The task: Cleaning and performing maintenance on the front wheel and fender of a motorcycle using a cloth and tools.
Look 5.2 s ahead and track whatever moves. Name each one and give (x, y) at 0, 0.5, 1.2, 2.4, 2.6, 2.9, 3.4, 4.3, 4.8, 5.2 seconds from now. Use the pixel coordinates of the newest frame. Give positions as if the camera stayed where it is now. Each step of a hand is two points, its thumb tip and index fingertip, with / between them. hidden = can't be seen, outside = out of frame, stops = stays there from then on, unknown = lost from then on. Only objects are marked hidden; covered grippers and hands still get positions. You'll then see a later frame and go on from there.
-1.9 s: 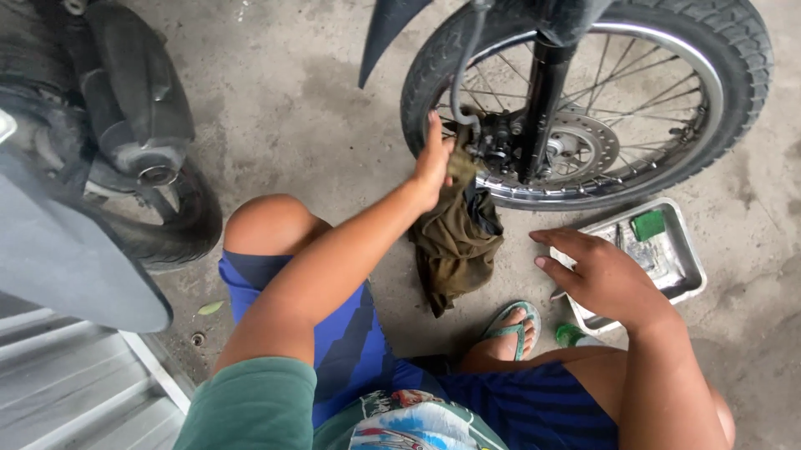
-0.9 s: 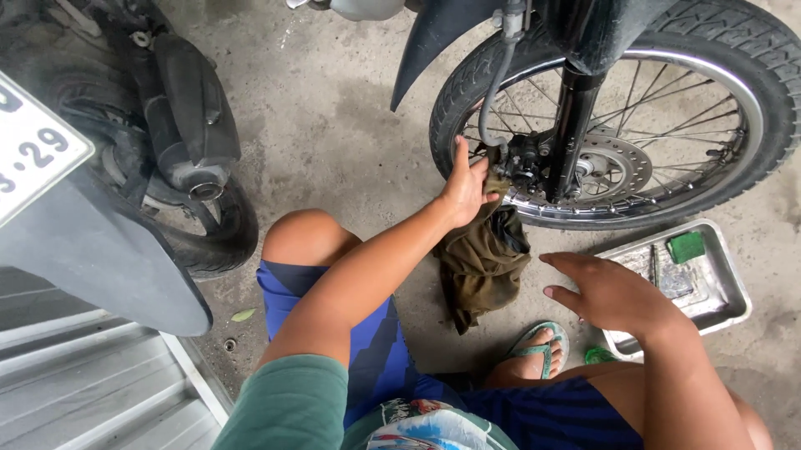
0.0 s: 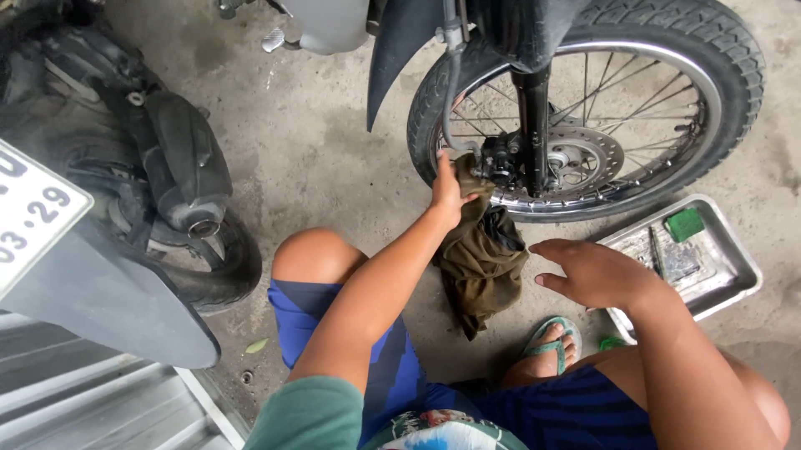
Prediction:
olive-brown cleaning cloth: (481, 256) (483, 251) (485, 254) (495, 254) (495, 256) (492, 257) (491, 238) (474, 229) (480, 231) (468, 210)
motorcycle front wheel with black fender: (578, 135) (578, 135) (578, 135) (568, 128) (569, 130) (577, 131) (569, 157) (536, 196) (546, 190) (545, 180)
left hand: (439, 151)/(460, 159) (472, 172)/(465, 158) (474, 166)/(477, 158) (470, 179)/(481, 177) (470, 183)/(481, 177) (466, 177)/(471, 181) (437, 178)/(453, 177) (437, 86)/(441, 80) (451, 97)/(454, 85) (421, 109)/(434, 102)
right hand: (538, 278)/(532, 247) (543, 277)/(538, 252) (550, 280)/(542, 256) (729, 111)/(744, 140) (718, 110)/(774, 111) (747, 119)/(769, 120) (758, 194)/(762, 175) (670, 314)/(679, 302) (690, 279)/(691, 264) (683, 280)/(689, 263)

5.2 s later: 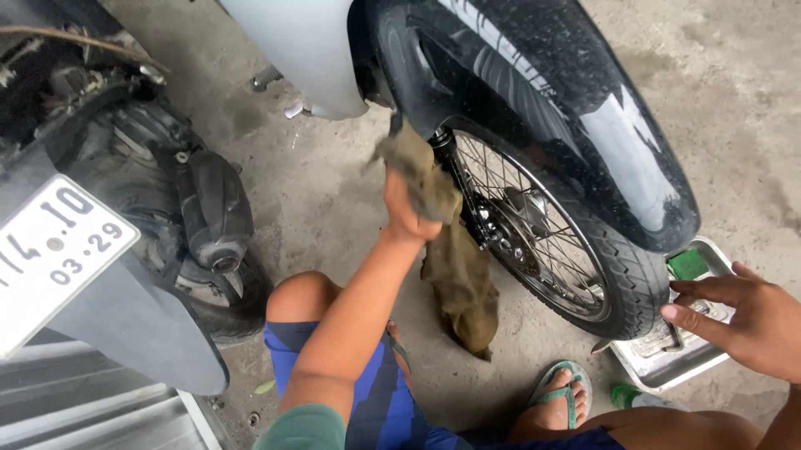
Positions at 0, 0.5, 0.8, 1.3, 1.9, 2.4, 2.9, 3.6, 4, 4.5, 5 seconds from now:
olive-brown cleaning cloth: (451, 244) (433, 210) (426, 159) (577, 240) (488, 229) (464, 223) (489, 209) (534, 167) (554, 144) (621, 151) (532, 152)
motorcycle front wheel with black fender: (532, 221) (533, 217) (536, 217) (560, 209) (549, 217) (545, 216) (554, 219) (575, 186) stops
left hand: (408, 159)/(416, 154) (432, 136)/(413, 113) (413, 48)/(394, 7) (700, 199)/(700, 146) (449, 155)/(425, 141) (471, 168)/(444, 153) (509, 146)/(482, 117) (652, 59)/outside outside (762, 57)/(696, 57) (514, 165)/(511, 113)
right hand: (664, 312)/(672, 297) (664, 310)/(671, 299) (662, 306)/(674, 297) (674, 286)/(700, 271) (666, 308)/(682, 279) (670, 300)/(686, 281) (674, 300)/(693, 272) (533, 226)/(552, 186) (532, 212)/(554, 180) (573, 170)/(588, 168) (632, 7)/(627, 12)

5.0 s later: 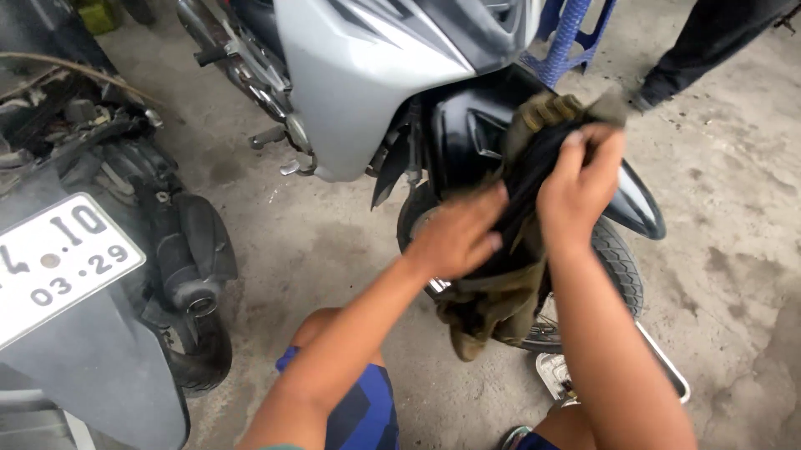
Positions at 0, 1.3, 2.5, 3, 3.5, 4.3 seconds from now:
olive-brown cleaning cloth: (516, 225) (457, 242) (469, 262) (451, 275) (465, 233) (470, 244)
left hand: (502, 233)/(501, 195) (428, 216)/(430, 217) (427, 233)/(434, 217) (426, 217)/(423, 221) (420, 213)/(418, 193) (423, 225)/(424, 205)
right hand: (582, 139)/(579, 142) (428, 168)/(424, 155) (483, 196)/(496, 183) (457, 210)/(476, 238) (397, 180)/(449, 156) (417, 204)/(450, 176)

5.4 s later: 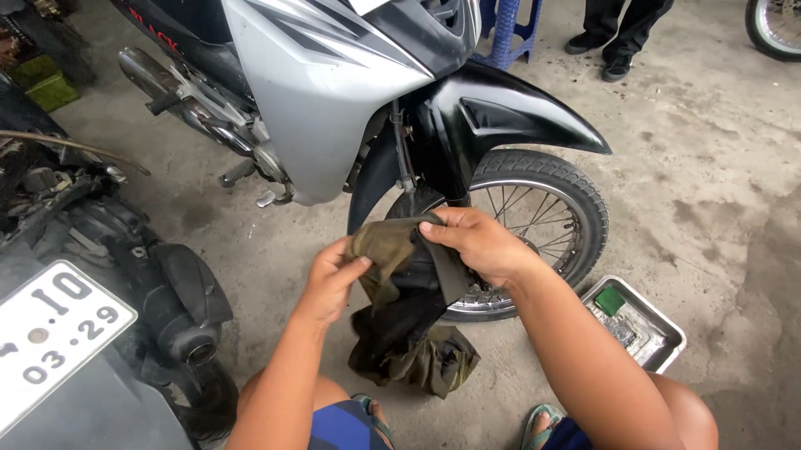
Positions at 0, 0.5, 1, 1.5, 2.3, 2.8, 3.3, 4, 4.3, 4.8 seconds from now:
olive-brown cleaning cloth: (407, 300) (405, 323) (397, 257) (396, 249) (382, 257) (377, 275) (376, 260) (370, 242) (373, 252) (373, 257)
left hand: (372, 256)/(377, 246) (377, 269)/(381, 246) (409, 199)/(406, 179) (388, 136)/(379, 113) (380, 190)/(382, 183) (380, 238)/(352, 210) (380, 179)/(378, 168) (390, 187)/(387, 178) (395, 214)/(379, 209) (373, 203)/(363, 183)
right hand: (418, 227)/(409, 237) (349, 283)/(341, 255) (470, 272)/(473, 260) (486, 301)/(478, 287) (477, 322)/(463, 311) (495, 268)/(496, 272) (473, 259)/(476, 255) (456, 227)/(476, 193) (456, 229)/(476, 194) (460, 251)/(478, 207)

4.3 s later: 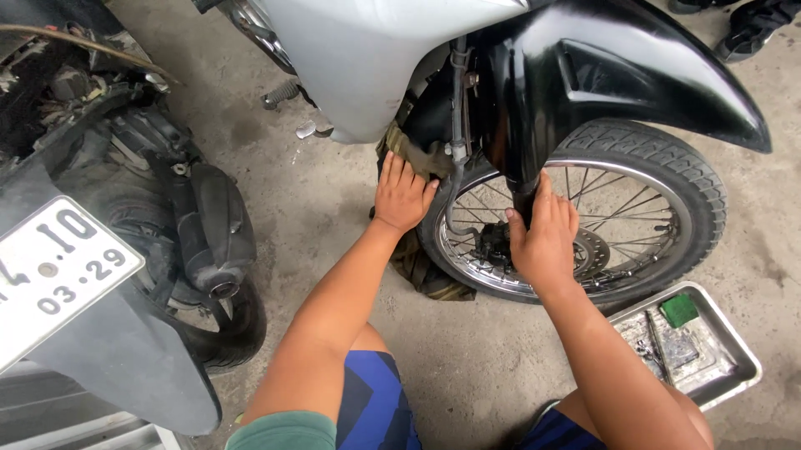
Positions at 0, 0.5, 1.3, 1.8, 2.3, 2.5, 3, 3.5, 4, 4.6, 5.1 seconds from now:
olive-brown cleaning cloth: (407, 219) (404, 227) (407, 237) (405, 240) (403, 235) (403, 251) (403, 256) (392, 254) (400, 251) (407, 251) (400, 258)
left hand: (439, 179)/(421, 170) (414, 164)/(407, 138) (416, 188)/(410, 163) (410, 185)/(407, 182) (418, 155)/(409, 128) (387, 184)/(390, 179) (375, 195)/(389, 198) (373, 154)/(375, 157) (371, 204)/(379, 204) (380, 181)/(385, 189) (337, 205)/(338, 216)
right hand: (509, 215)/(545, 177) (507, 242)/(543, 194) (511, 322)/(519, 304) (510, 314)/(512, 301) (500, 314)/(505, 303) (504, 316)/(508, 305) (499, 314)/(503, 304) (495, 309)/(498, 298) (499, 310)/(504, 302) (498, 311)/(497, 304) (504, 316)/(498, 305)

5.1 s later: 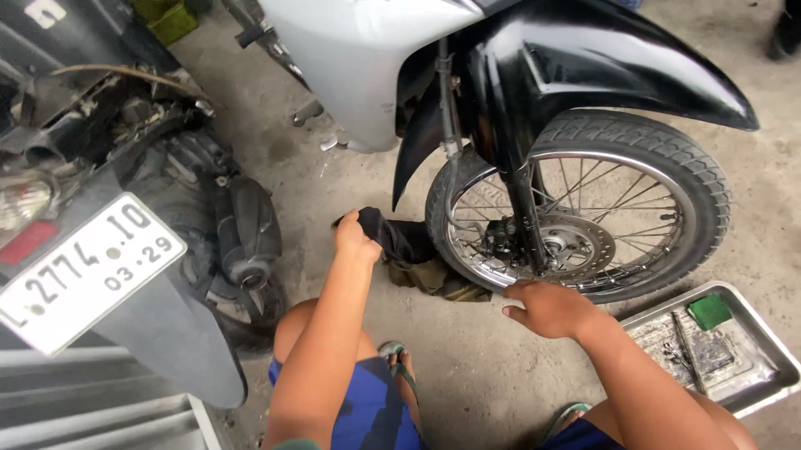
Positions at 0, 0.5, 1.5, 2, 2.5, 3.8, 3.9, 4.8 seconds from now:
olive-brown cleaning cloth: (411, 256) (446, 229) (469, 242) (507, 206) (545, 209) (600, 252) (573, 264) (567, 254)
left hand: (351, 206)/(354, 218) (434, 145)/(446, 157) (538, 220)/(517, 203) (603, 184)/(539, 183) (687, 180)/(615, 179) (662, 219)/(618, 207) (617, 216)/(587, 215) (435, 200)/(445, 204)
right hand: (508, 308)/(505, 299) (513, 313)/(510, 304) (521, 302)/(520, 290) (526, 303)/(524, 289) (531, 311)/(534, 297) (538, 320)/(537, 302) (556, 294)/(556, 284) (583, 147)/(591, 117)

